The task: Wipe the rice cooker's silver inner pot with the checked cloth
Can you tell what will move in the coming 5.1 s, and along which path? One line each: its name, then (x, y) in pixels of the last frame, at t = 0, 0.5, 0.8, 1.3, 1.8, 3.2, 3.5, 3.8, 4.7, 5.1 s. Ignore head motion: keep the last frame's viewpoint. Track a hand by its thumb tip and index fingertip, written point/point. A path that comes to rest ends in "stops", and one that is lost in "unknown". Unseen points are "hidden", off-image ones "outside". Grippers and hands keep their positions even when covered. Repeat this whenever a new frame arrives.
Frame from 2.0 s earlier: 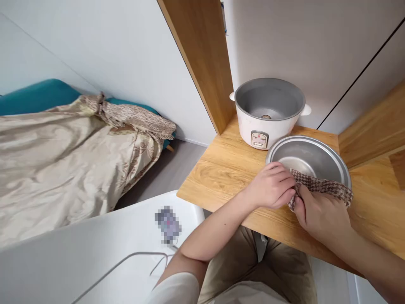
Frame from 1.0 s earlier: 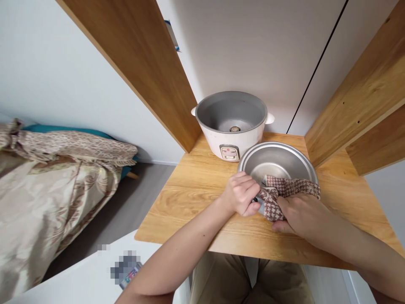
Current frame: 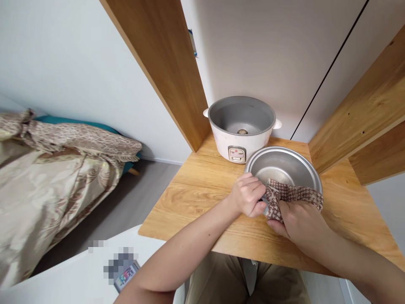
right hand: (273, 218)/(283, 216) (271, 216)/(280, 216) (265, 214)/(276, 215) (271, 220)/(283, 216) (272, 217)/(282, 216) (268, 221)/(280, 218) (268, 219)/(282, 219) (264, 218)/(276, 219) (273, 224)/(282, 219) (263, 215)/(274, 218)

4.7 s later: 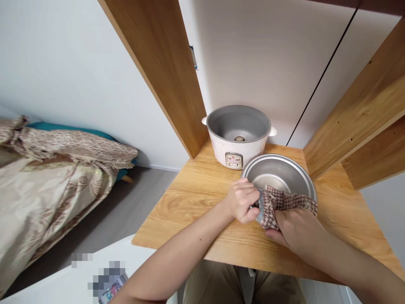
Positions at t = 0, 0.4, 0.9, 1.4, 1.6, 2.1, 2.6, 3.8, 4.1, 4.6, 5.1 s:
left hand: (261, 212)/(252, 208) (260, 212)/(253, 207) (260, 215)/(252, 208) (259, 214)/(251, 208) (259, 214)/(251, 208) (259, 213)/(252, 208) (259, 215)/(251, 207) (263, 226)/(258, 216) stops
right hand: (269, 230)/(278, 225) (259, 221)/(270, 224) (268, 228)/(276, 222) (258, 223)/(270, 226) (262, 225)/(274, 226) (260, 223)/(271, 226) (266, 229)/(278, 225) (264, 229)/(276, 226) (270, 235)/(279, 226) stops

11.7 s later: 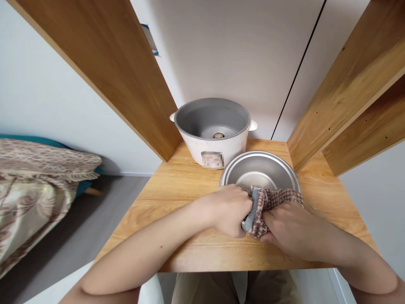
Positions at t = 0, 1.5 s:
left hand: (243, 230)/(240, 222) (252, 234)/(243, 222)
right hand: (262, 233)/(271, 233) (254, 237)/(263, 233)

